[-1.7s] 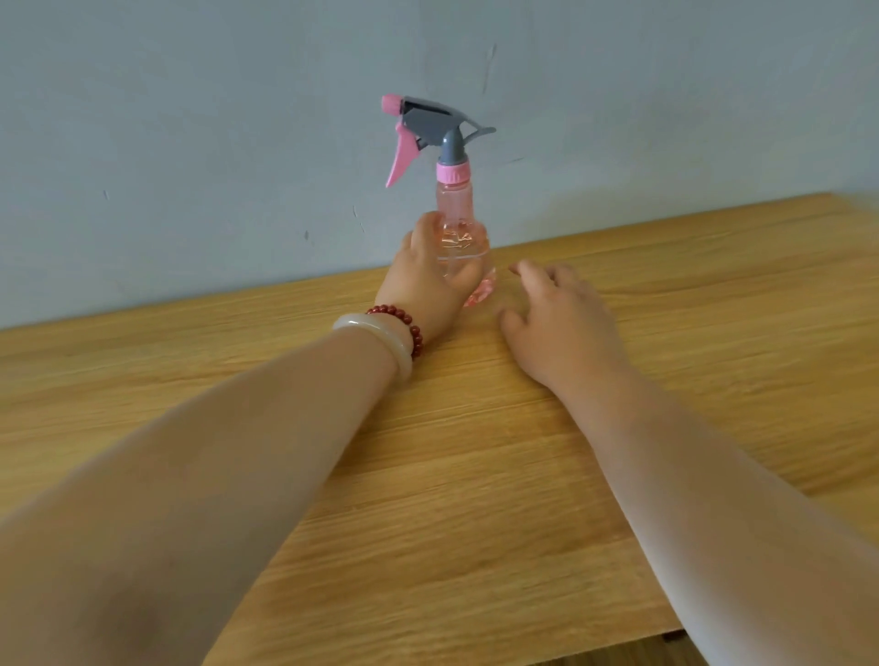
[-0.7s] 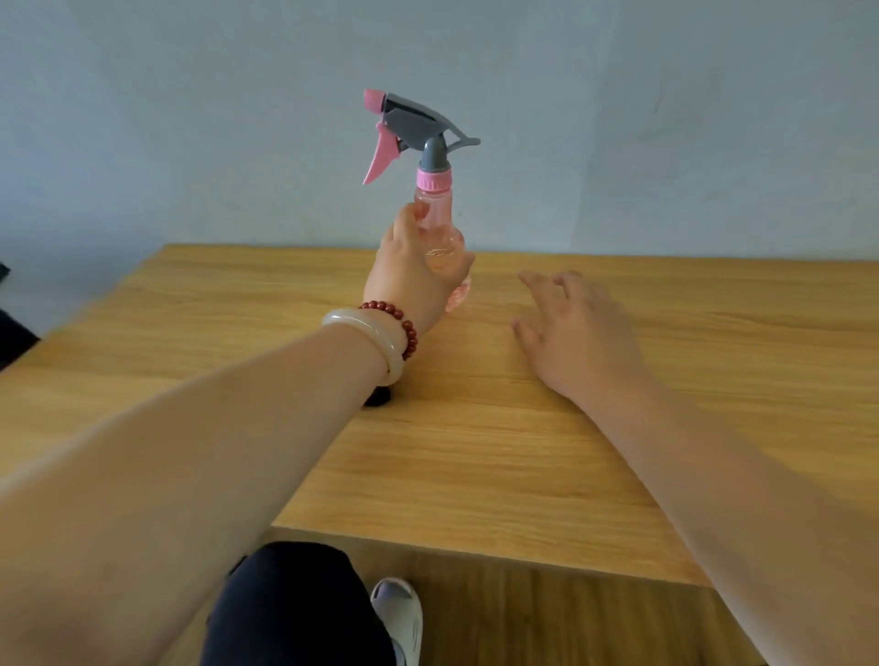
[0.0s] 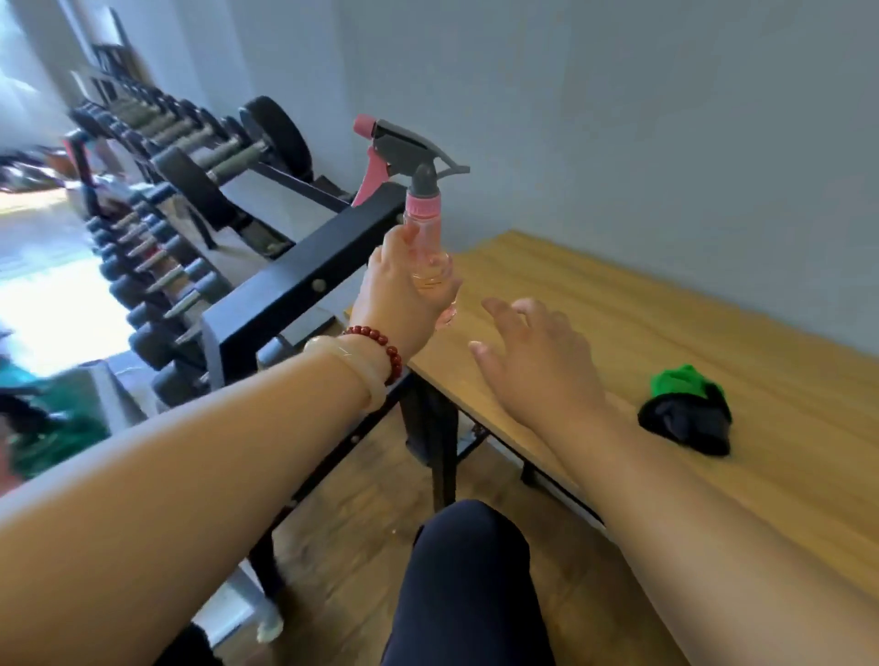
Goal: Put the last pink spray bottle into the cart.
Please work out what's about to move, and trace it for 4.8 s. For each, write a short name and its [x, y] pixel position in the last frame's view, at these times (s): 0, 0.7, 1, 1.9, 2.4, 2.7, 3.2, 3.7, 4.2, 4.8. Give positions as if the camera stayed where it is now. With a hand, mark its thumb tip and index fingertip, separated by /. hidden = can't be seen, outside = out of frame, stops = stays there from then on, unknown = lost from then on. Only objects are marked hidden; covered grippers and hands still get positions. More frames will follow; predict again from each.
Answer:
pink spray bottle: [424, 236] [97, 338] outside outside outside outside outside outside outside outside
left hand: [457, 272]/[413, 224] [143, 370]/[78, 335] [22, 436]/outside outside outside outside outside outside outside outside
right hand: [473, 335]/[486, 293] [167, 394]/[176, 341] [46, 449]/[60, 389] outside outside outside outside outside outside outside

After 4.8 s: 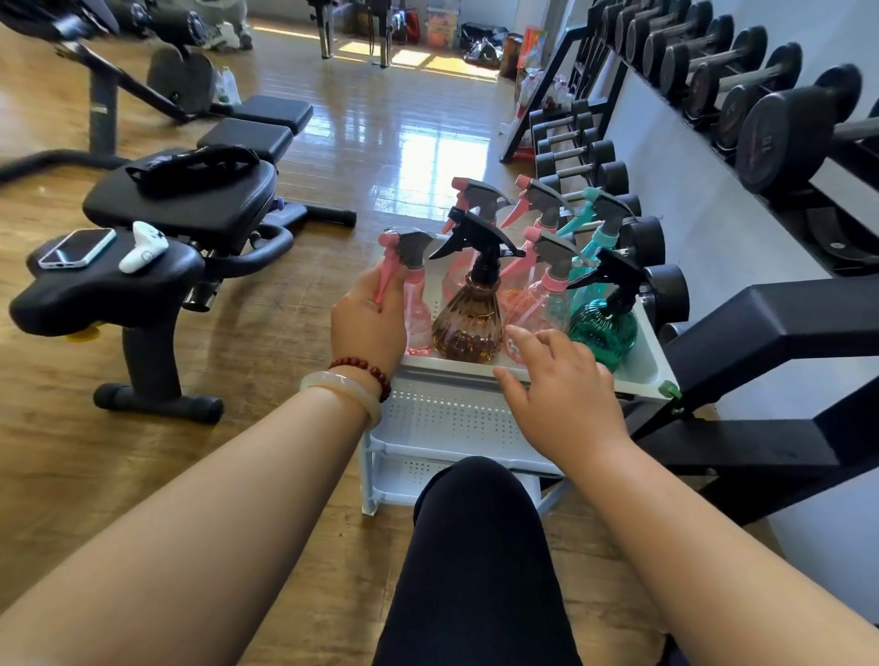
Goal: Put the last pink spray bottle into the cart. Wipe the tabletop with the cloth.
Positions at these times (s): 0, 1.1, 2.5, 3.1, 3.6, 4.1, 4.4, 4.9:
left hand: [399, 265]/[409, 294] [419, 282]/[396, 271] [536, 379]/[529, 331] [801, 465]/[794, 415] outside outside outside outside
right hand: [500, 363]/[512, 322] [492, 379]/[506, 346] [581, 390]/[596, 353] [854, 472]/[876, 438] outside outside outside outside

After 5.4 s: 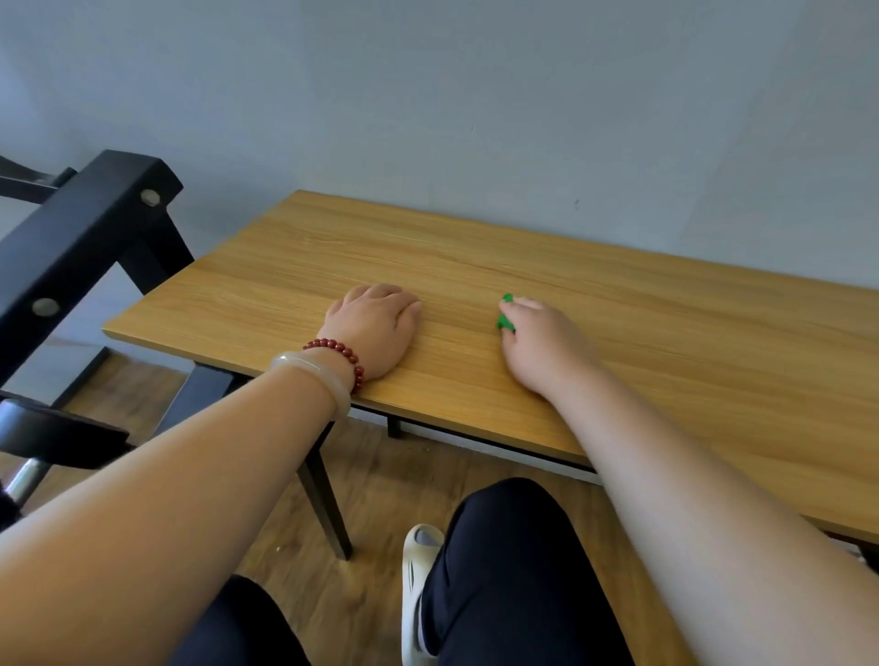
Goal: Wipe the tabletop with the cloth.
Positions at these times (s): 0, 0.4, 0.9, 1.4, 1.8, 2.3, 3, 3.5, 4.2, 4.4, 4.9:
green and black cloth: [507, 317] [550, 318] [526, 315] [446, 328] [470, 301] [416, 291] [455, 265] [474, 275] [409, 358] [547, 331] [631, 345]
left hand: [416, 298]/[419, 294] [412, 297]/[417, 294] [412, 295]/[415, 295] [410, 297]/[414, 294] [394, 292]/[399, 284] [376, 287]/[389, 276] [379, 284]/[376, 266] [379, 287]/[377, 269] [396, 313]/[403, 295] stops
right hand: [508, 322]/[498, 294] [549, 321]/[548, 297] [529, 319]/[523, 298] [449, 335]/[433, 306] [468, 307]/[466, 276] [420, 298]/[405, 270] [455, 268]/[451, 245] [474, 279]/[472, 256] [413, 355]/[399, 315] [544, 337]/[542, 302] [627, 352]/[631, 324]

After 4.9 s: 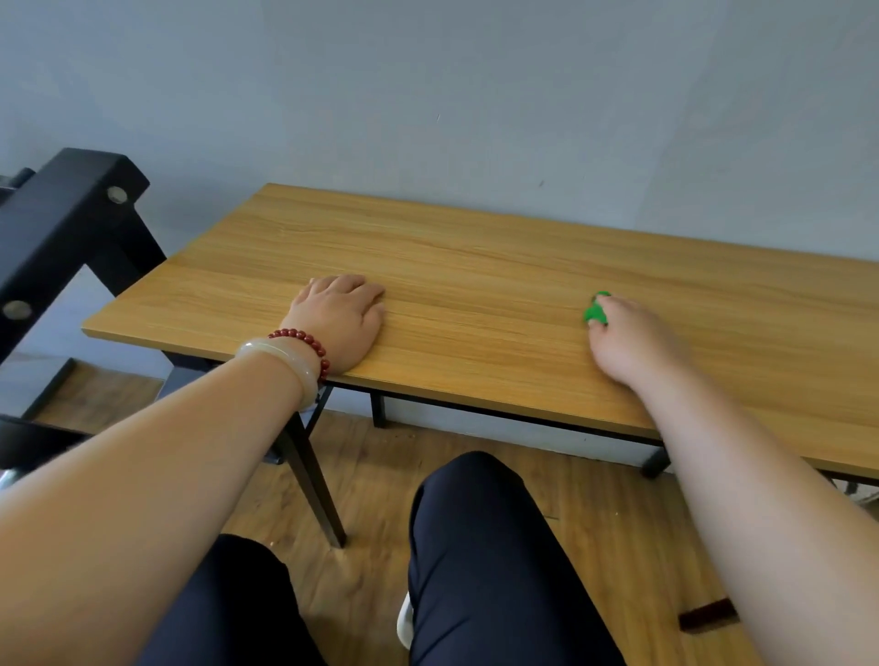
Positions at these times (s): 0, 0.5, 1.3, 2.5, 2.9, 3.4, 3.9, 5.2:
green and black cloth: [596, 312] [572, 279] [491, 278] [523, 226] [481, 226] [449, 220] [433, 217] [291, 283]
left hand: [381, 299]/[382, 282] [408, 288]/[402, 268] [452, 274]/[435, 253] [452, 271]/[439, 246] [421, 267]/[415, 243] [366, 259]/[360, 233] [366, 259]/[359, 231] [267, 251]/[274, 237]
right hand: [593, 318]/[595, 293] [573, 284]/[576, 273] [493, 282]/[482, 256] [524, 230]/[524, 226] [481, 226]/[475, 214] [449, 223]/[446, 213] [433, 219]/[433, 207] [296, 282]/[278, 256]

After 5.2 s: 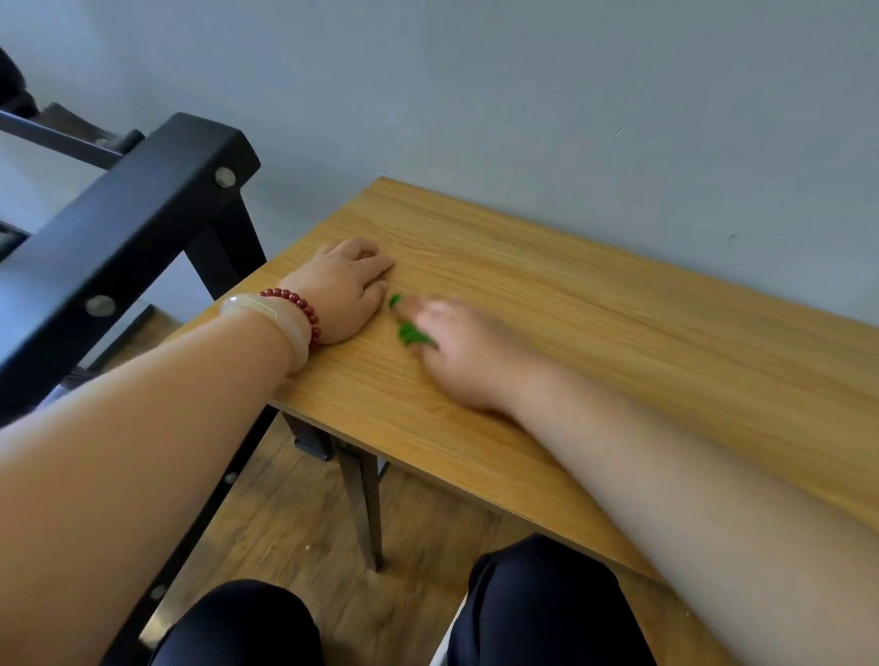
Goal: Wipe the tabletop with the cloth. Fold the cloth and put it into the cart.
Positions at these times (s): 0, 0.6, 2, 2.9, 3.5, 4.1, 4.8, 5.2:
green and black cloth: [411, 328] [424, 445] [293, 619] outside [363, 644] [366, 629] [358, 652] [353, 661]
left hand: [385, 278]/[392, 256] [391, 357]/[390, 314] [211, 587]/[238, 582] [242, 589]/[263, 595] [217, 582]/[239, 594] [248, 586]/[247, 581] [246, 577]/[269, 550] [244, 580]/[268, 565]
right hand: [420, 331]/[400, 290] [430, 458]/[396, 399] [347, 654]/[319, 608] [406, 625]/[401, 624] [440, 598]/[450, 578] [458, 583]/[482, 635] [455, 576]/[448, 556] [458, 589]/[450, 545]

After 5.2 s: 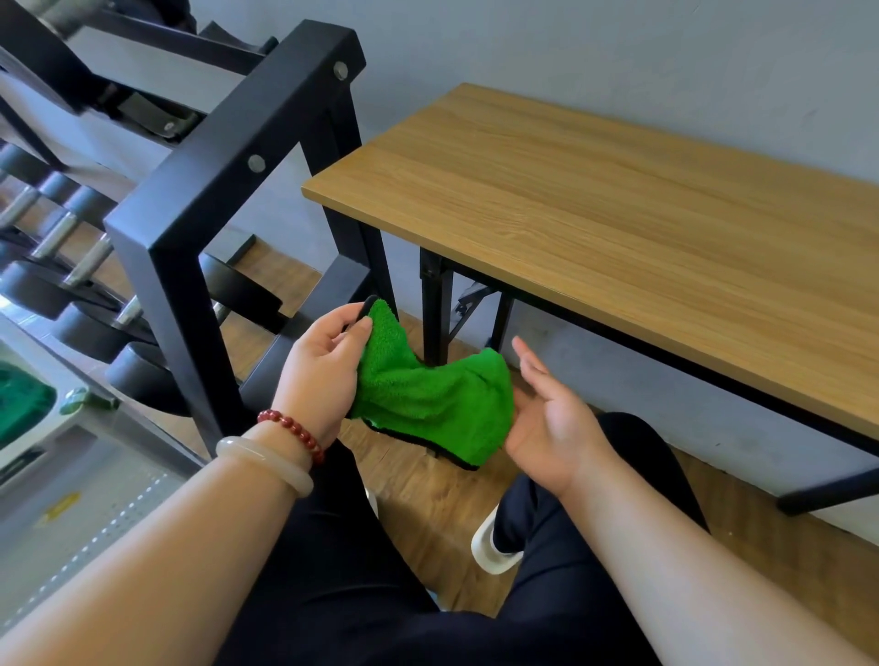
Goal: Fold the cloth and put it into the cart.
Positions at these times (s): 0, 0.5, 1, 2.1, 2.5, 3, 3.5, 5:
green and black cloth: [433, 393] [438, 394] [443, 408] [444, 389] [452, 397] [460, 389] [461, 391] [281, 379]
left hand: [365, 319]/[381, 308] [366, 350]/[376, 318] [367, 387]/[374, 361] [451, 372]/[444, 357] [415, 356]/[442, 351] [426, 381]/[431, 348] [406, 367]/[426, 374] [240, 381]/[235, 347]
right hand: [511, 368]/[507, 339] [511, 364]/[499, 372] [520, 376]/[526, 353] [488, 355]/[461, 358] [466, 378]/[483, 351] [484, 370]/[497, 332] [520, 370]/[495, 372] [318, 355]/[311, 338]

